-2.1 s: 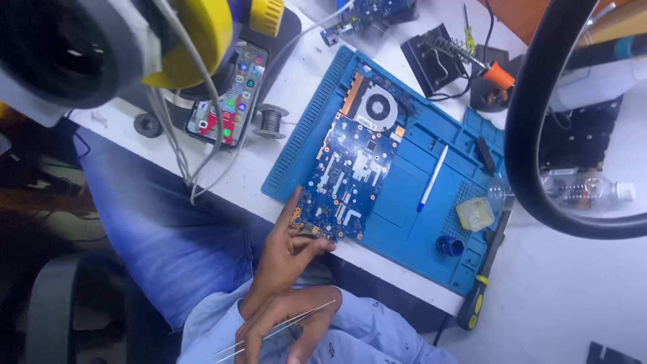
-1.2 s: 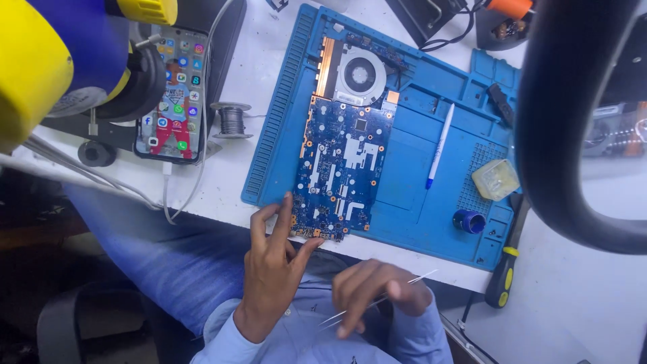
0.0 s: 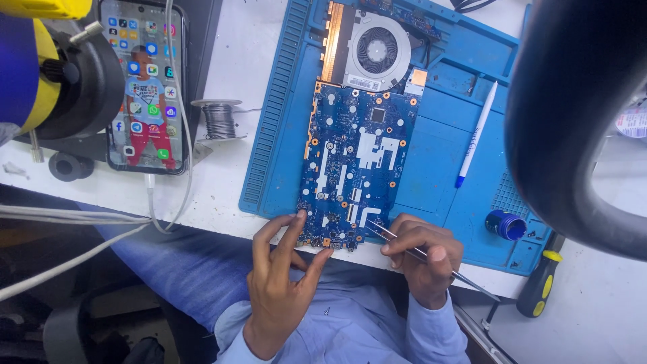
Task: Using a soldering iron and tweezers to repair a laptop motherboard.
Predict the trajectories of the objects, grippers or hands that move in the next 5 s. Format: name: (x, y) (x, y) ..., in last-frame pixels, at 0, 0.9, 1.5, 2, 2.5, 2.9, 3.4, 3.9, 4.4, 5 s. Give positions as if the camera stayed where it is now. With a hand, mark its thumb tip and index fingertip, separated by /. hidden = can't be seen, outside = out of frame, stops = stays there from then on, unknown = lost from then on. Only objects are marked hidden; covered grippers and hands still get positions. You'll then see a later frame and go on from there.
metal tweezers: (431, 260) (428, 259) (434, 251) (454, 250) (433, 250) (430, 259) (434, 256) (436, 239) (434, 234) (430, 233)
left hand: (328, 252)/(299, 214) (331, 254)/(301, 214) (368, 247)/(309, 179) (369, 226)/(301, 148) (317, 205)/(293, 145) (342, 260)/(292, 180) (339, 278)/(279, 231) (335, 264)/(263, 230) (330, 265)/(262, 235) (332, 269)/(265, 233)
right hand: (441, 247)/(389, 248) (435, 247)/(387, 245) (467, 254)/(396, 238) (491, 251)/(421, 226) (413, 237)/(412, 209) (412, 240)/(408, 217) (432, 252)/(418, 222) (449, 247)/(423, 218) (448, 245)/(420, 218) (442, 242)/(416, 216)

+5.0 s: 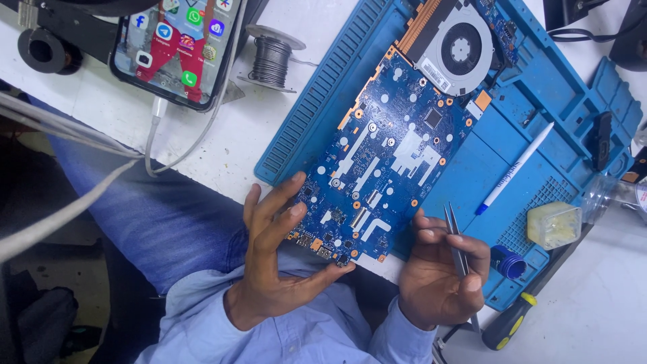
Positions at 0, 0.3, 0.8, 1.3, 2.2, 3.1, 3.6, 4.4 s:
blue laptop motherboard with fan: (400, 134) (401, 135) (405, 133) (406, 122) (400, 93) (455, 166) (386, 165) (370, 172)
metal tweezers: (462, 264) (461, 263) (465, 264) (462, 262) (545, 322) (507, 296) (475, 271) (467, 243)
left hand: (348, 272)/(298, 209) (349, 271)/(300, 209) (352, 268)/(299, 210) (345, 259)/(272, 179) (300, 219)/(310, 188) unknown
right hand: (473, 278)/(450, 242) (473, 279)/(450, 243) (477, 282)/(454, 243) (476, 281)/(452, 237) (583, 361)/(562, 306) (523, 260)/(529, 252) (472, 248)/(495, 235) (440, 229)/(459, 220)

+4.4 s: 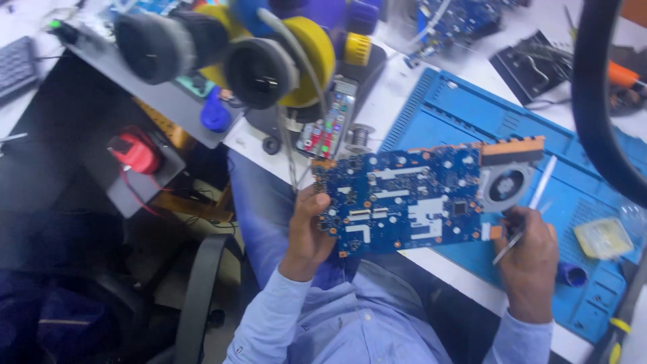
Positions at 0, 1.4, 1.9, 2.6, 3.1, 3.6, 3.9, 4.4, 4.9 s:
blue laptop motherboard with fan: (430, 197) (399, 176) (394, 176) (393, 176) (399, 179) (444, 190) (441, 199) (404, 201) (411, 210)
metal tweezers: (519, 235) (573, 246) (591, 255) (575, 253) (582, 257) outside outside outside (537, 245)
left hand: (323, 198)/(345, 180) (308, 187)/(327, 168) (308, 186)/(324, 167) (308, 186)/(324, 163) (310, 181)/(329, 162) (332, 177)/(356, 165) (370, 224)/(364, 195) (323, 284)/(343, 233) (353, 288)/(362, 225)
right hand: (493, 227)/(506, 215) (596, 235)/(557, 207) (558, 241)/(565, 233) (543, 242)/(550, 233) (548, 244)/(556, 236) outside outside outside (510, 231)/(515, 223)

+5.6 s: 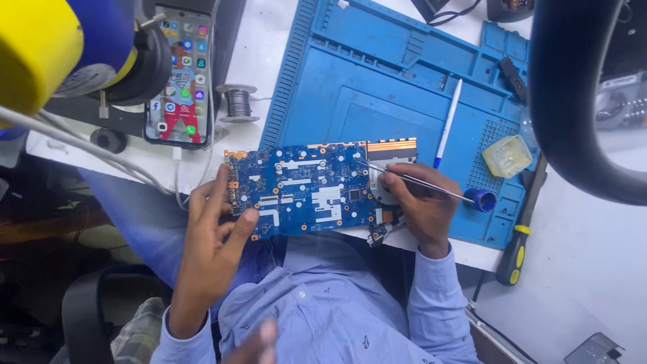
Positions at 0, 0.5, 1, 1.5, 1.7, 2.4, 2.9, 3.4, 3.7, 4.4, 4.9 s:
metal tweezers: (414, 181) (412, 180) (412, 180) (411, 178) (410, 175) (389, 261) (375, 280) (368, 281) (365, 281) (366, 274) (420, 192)
left hand: (251, 210)/(224, 168) (265, 206)/(222, 163) (269, 207)/(220, 160) (267, 210)/(221, 161) (264, 208)/(220, 162) (252, 219)/(210, 175) (253, 221)/(215, 178) (255, 222)/(217, 178) (252, 223)/(216, 179) (252, 226)/(215, 184) (239, 232)/(220, 187)
right hand: (390, 176)/(393, 166) (382, 175)/(385, 165) (383, 174)/(386, 164) (380, 174)/(383, 163) (380, 173)/(383, 162) (347, 255)/(351, 234) (321, 282)/(328, 259) (315, 283)/(323, 260) (313, 283)/(319, 260) (310, 272)/(319, 256) (389, 184)/(394, 181)

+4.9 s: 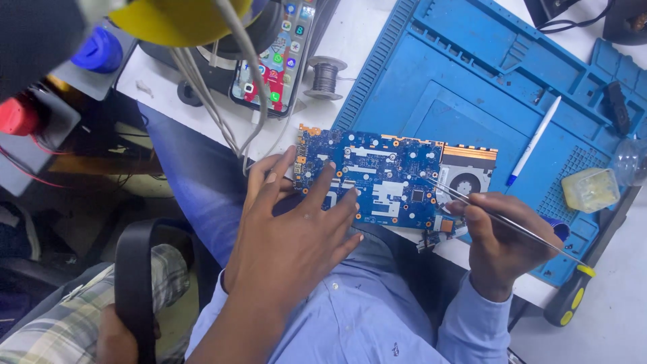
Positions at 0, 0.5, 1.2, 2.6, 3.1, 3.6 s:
metal tweezers: (505, 221) (494, 211) (492, 209) (488, 209) stops
left hand: (306, 209)/(294, 158) (287, 192)/(321, 186) (313, 200)/(291, 153) (318, 204)/(320, 165) (320, 202)/(325, 179) (322, 199)/(321, 152)
right hand: (471, 204)/(476, 200) (466, 196)/(471, 192) (461, 195)/(468, 189) (451, 193)/(456, 186) (447, 195)/(452, 187) (446, 196)/(451, 186)

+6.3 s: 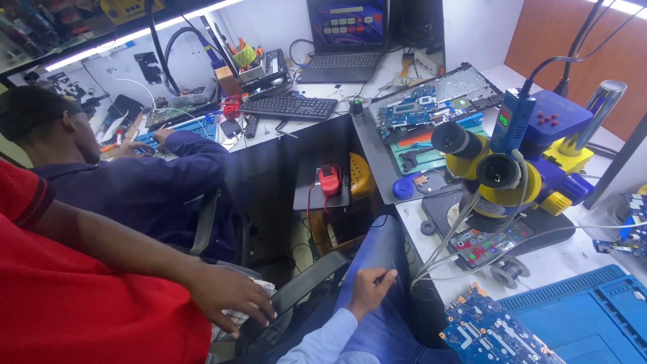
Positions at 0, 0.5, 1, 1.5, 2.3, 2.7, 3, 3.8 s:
left hand: (395, 271)/(391, 280) (388, 275)/(382, 280) (392, 288)/(384, 290) (386, 273)/(378, 276) (389, 282)/(384, 283) (451, 323)/(458, 312) (464, 330)/(481, 313) (447, 289)/(495, 273)

